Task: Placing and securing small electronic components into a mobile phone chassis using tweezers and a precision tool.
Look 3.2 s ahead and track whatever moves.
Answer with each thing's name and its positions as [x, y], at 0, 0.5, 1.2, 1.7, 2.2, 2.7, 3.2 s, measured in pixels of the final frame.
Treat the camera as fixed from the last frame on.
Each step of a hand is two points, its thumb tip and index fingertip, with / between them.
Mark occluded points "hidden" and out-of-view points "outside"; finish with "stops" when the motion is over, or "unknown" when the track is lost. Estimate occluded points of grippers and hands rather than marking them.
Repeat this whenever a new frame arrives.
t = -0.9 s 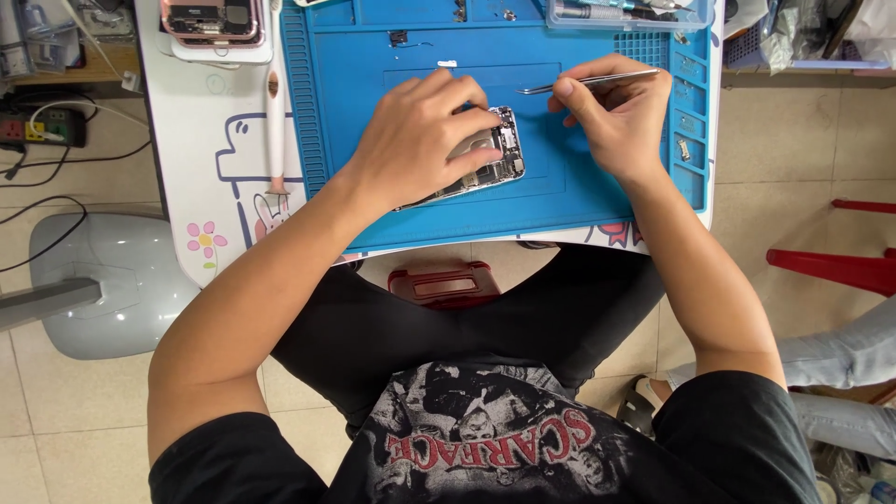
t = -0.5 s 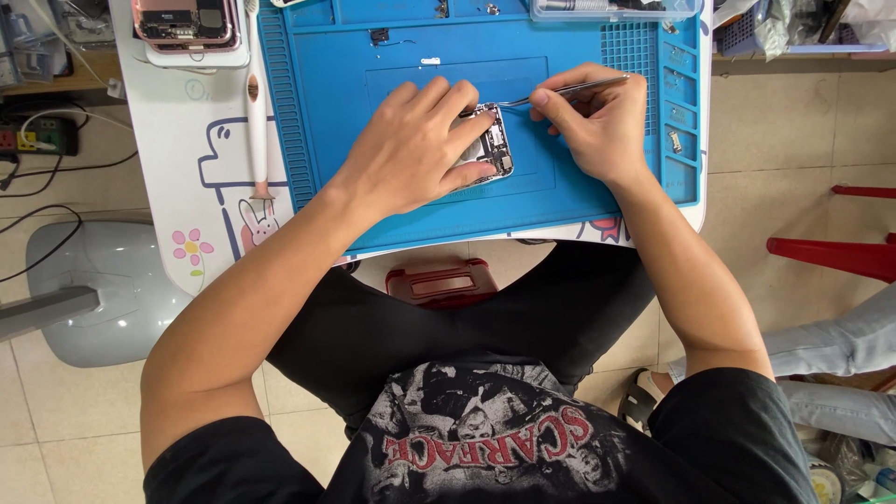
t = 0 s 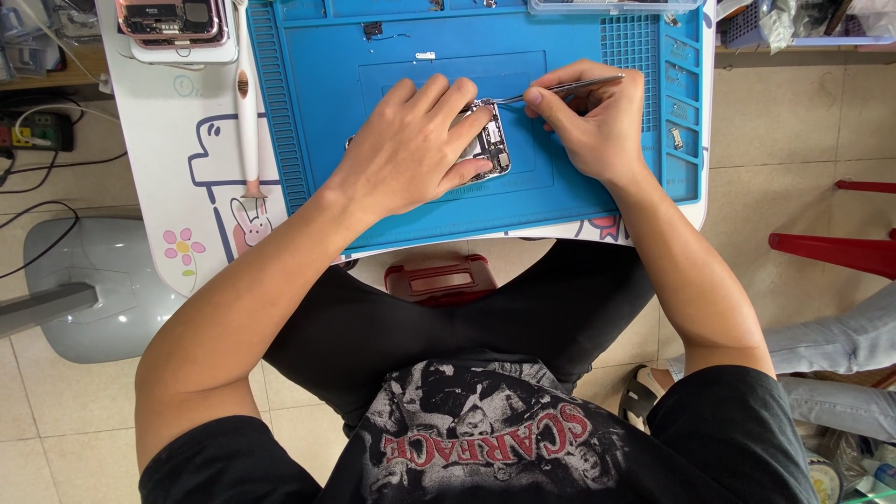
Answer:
curved metal tweezers: [559, 88] [559, 88] [560, 90] [559, 91] [548, 119] stops
right hand: [527, 89]/[530, 92] [525, 90]/[529, 91] [528, 88]/[531, 92] [528, 90]/[531, 94] [522, 112]/[523, 111] stops

